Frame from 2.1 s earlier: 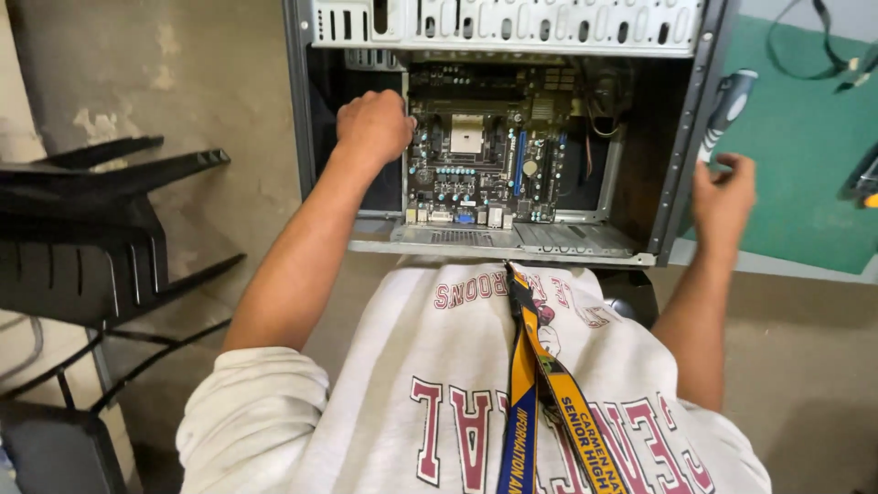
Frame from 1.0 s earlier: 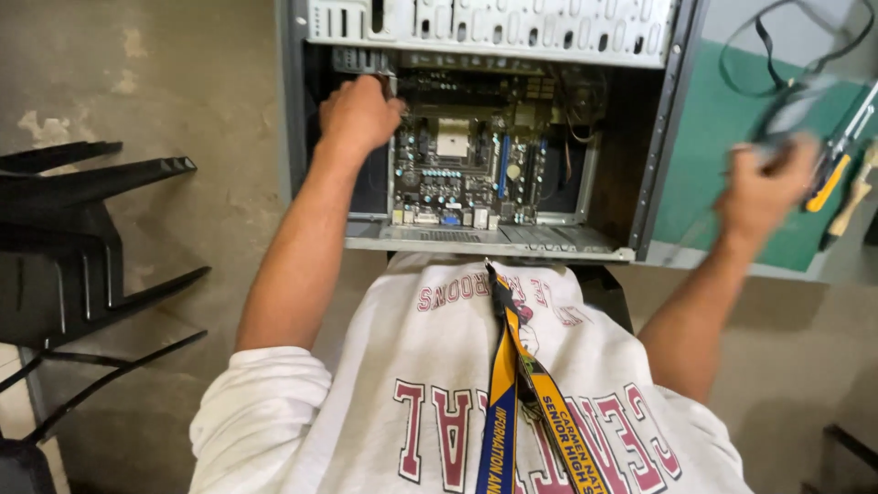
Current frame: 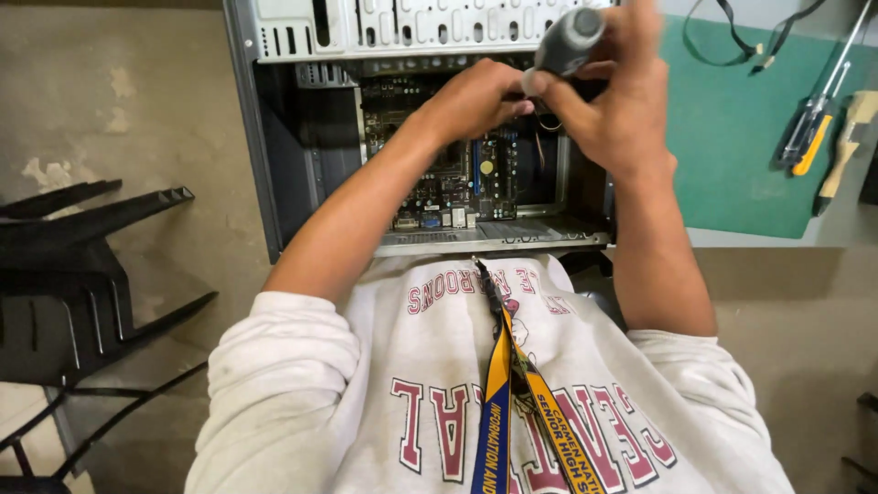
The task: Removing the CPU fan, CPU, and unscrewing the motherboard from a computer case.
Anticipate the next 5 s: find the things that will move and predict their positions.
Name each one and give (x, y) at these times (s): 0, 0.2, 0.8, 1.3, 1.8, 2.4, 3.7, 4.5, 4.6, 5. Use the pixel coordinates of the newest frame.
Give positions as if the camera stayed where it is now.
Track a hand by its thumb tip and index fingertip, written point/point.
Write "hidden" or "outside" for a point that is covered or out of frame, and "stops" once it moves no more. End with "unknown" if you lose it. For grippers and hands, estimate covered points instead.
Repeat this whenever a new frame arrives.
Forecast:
grey and black handled screwdriver: (551, 62) (546, 60) (548, 67) (532, 95) (530, 93) (533, 80) (551, 92) (540, 97) (519, 96) (504, 87)
left hand: (534, 112)/(530, 116) (531, 105)/(529, 109) (519, 106)/(525, 116) (519, 116)/(512, 126) (528, 122)/(532, 114) (532, 125)/(527, 104) (518, 92)/(519, 109) (473, 82)/(485, 89) (486, 79)/(489, 101) (488, 103)/(498, 110)
right hand: (536, 76)/(595, 17) (530, 74)/(567, 10) (530, 75)/(567, 21) (530, 89)/(559, 83) (543, 81)/(555, 69) (527, 85)/(546, 53) (555, 92)/(564, 67) (545, 97)/(553, 74) (515, 93)/(528, 75) (498, 82)/(507, 65)

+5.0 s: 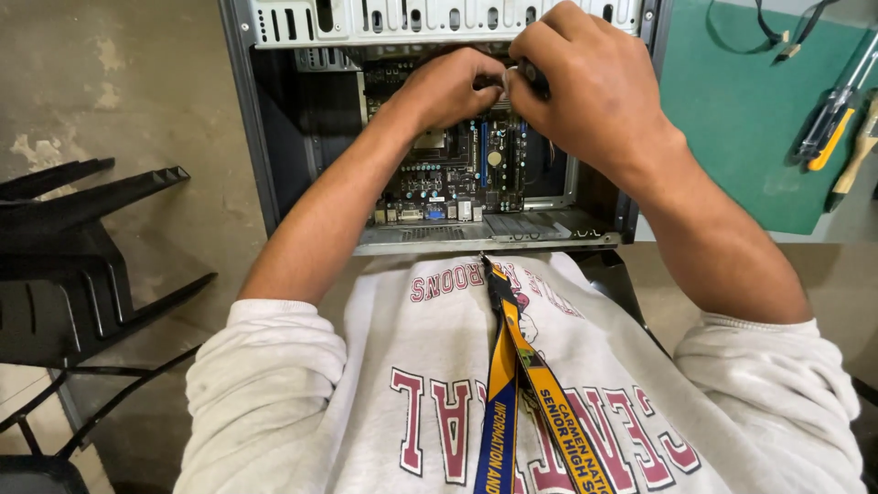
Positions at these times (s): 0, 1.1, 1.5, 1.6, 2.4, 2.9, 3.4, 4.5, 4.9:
grey and black handled screwdriver: (523, 78) (531, 66) (518, 64) (514, 79) (514, 72) (522, 72) (527, 74) (405, 78) (360, 72)
left hand: (502, 93)/(512, 99) (492, 100)/(504, 105) (496, 94)/(508, 95) (496, 98)/(496, 105) (506, 98)/(496, 100) (494, 93)/(483, 104) (505, 113)/(503, 91) (360, 72)/(377, 85) (377, 105)/(384, 104)
right hand: (516, 73)/(527, 55) (504, 74)/(574, 56) (545, 97)/(516, 77) (505, 105)/(516, 38) (496, 88)/(532, 46) (497, 84)/(536, 42) (516, 78)/(534, 46) (398, 80)/(410, 46) (359, 74)/(361, 51)

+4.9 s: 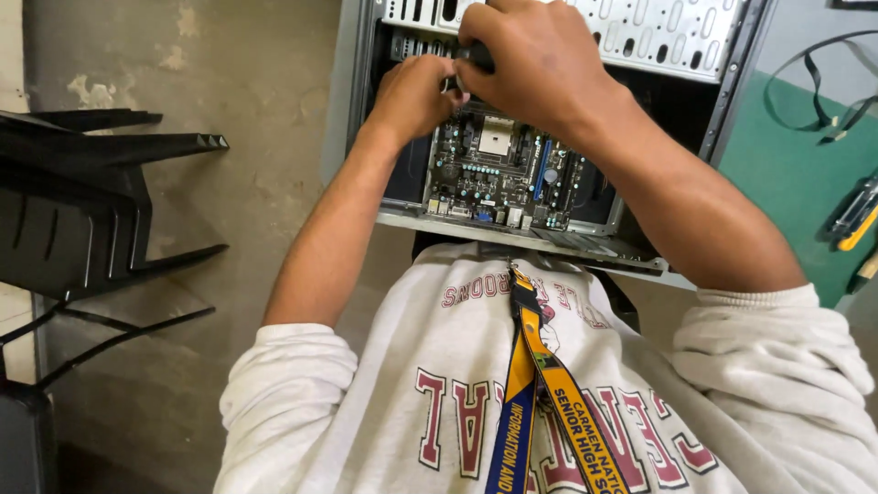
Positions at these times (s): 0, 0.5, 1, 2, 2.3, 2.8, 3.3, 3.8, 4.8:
grey and black handled screwdriver: (469, 62) (470, 60) (478, 51) (460, 53) (452, 60) (454, 57) (494, 57) (549, 86) (573, 103)
left hand: (463, 101)/(469, 101) (467, 100)/(461, 106) (466, 98)/(468, 97) (449, 91)/(445, 100) (437, 89)/(433, 105) (460, 99)/(448, 92) (439, 104)/(427, 104) (445, 106)/(433, 110) (437, 109)/(439, 123)
right hand: (467, 63)/(477, 42) (474, 58)/(482, 43) (445, 46)/(504, 19) (439, 72)/(465, 25) (446, 66)/(462, 38) (453, 64)/(466, 38) (500, 56)/(502, 32) (551, 88)/(557, 53) (579, 100)/(588, 70)

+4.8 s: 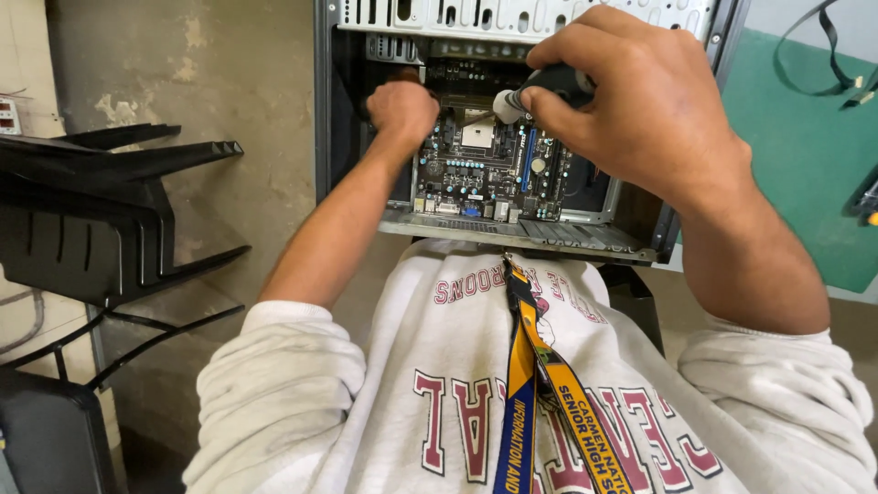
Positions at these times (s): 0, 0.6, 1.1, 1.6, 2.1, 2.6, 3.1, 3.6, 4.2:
grey and black handled screwdriver: (525, 99) (431, 172) (394, 188) (393, 186) hidden hidden hidden hidden (450, 175)
left hand: (421, 104)/(424, 119) (385, 110)/(406, 119) (407, 195)/(399, 197) (398, 196)/(395, 197) (396, 191)/(402, 191) (421, 180)/(407, 184) (417, 181)/(406, 185) (417, 180)/(404, 182) (415, 196)/(417, 182)
right hand: (531, 95)/(537, 63) (426, 174)/(435, 156) (404, 190)/(405, 176) (405, 184)/(403, 173) (395, 188)/(408, 149) (393, 222)/(409, 180) (413, 205)/(404, 192) (424, 205)/(410, 180) (449, 174)/(468, 168)

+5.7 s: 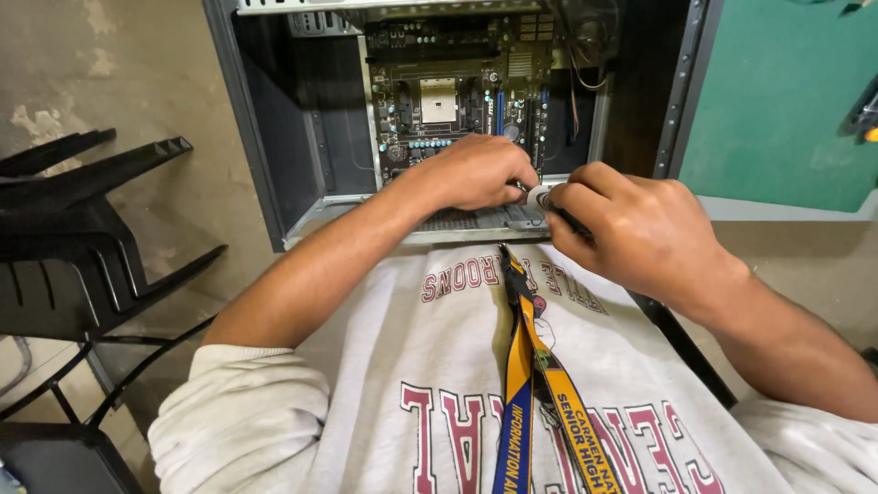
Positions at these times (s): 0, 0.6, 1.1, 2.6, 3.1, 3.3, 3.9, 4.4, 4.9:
grey and black handled screwdriver: (547, 200) (544, 201) (541, 205) (525, 201) (534, 203) (536, 203) (648, 199) (683, 212) (592, 203)
left hand: (519, 198)/(511, 197) (519, 199)/(523, 204) (517, 201)/(521, 209) (505, 201)/(507, 199) (508, 198)/(515, 181) (510, 198)/(517, 185) (497, 169)/(514, 169) (537, 157)/(533, 170) (557, 206)/(571, 196)
right hand: (555, 209)/(571, 206) (548, 212)/(565, 210) (542, 217)/(567, 222) (528, 237)/(531, 193) (531, 224)/(534, 184) (535, 220)/(540, 181) (670, 210)/(675, 190) (703, 222)/(713, 204) (602, 205)/(605, 197)

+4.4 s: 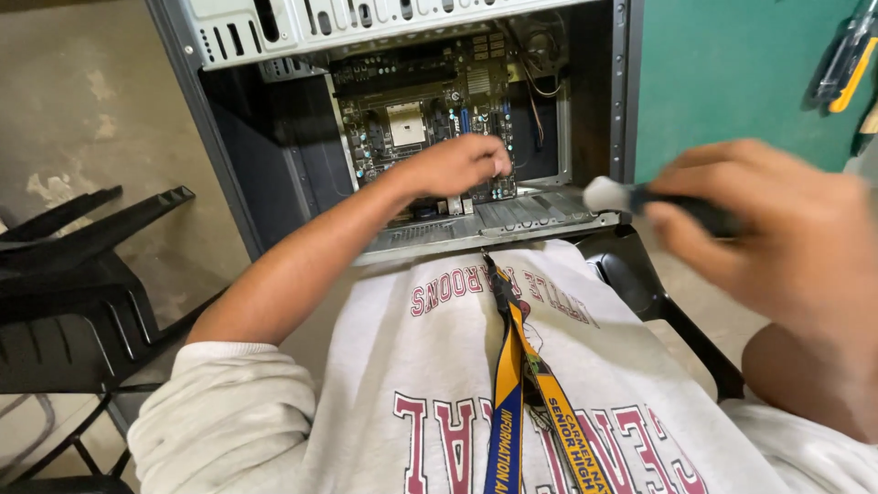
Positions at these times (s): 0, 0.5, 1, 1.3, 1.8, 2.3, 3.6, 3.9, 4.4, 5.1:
grey and black handled screwdriver: (628, 199) (552, 202) (550, 199) (549, 200) (550, 199) (545, 203) (534, 199) (538, 200) (544, 194) (546, 196)
left hand: (503, 166)/(502, 179) (528, 209)/(541, 199) (530, 198)/(538, 194) (529, 198)/(537, 194) (529, 198)/(538, 194) (529, 202)/(536, 197) (519, 201)/(519, 201) stops
right hand: (647, 206)/(654, 188) (561, 203)/(563, 195) (556, 199)/(568, 197) (556, 199)/(569, 199) (556, 198)/(566, 195) (543, 216)/(568, 193) (544, 218)/(543, 199) (547, 212)/(552, 190) (548, 204)/(571, 188) (550, 195)/(577, 198)

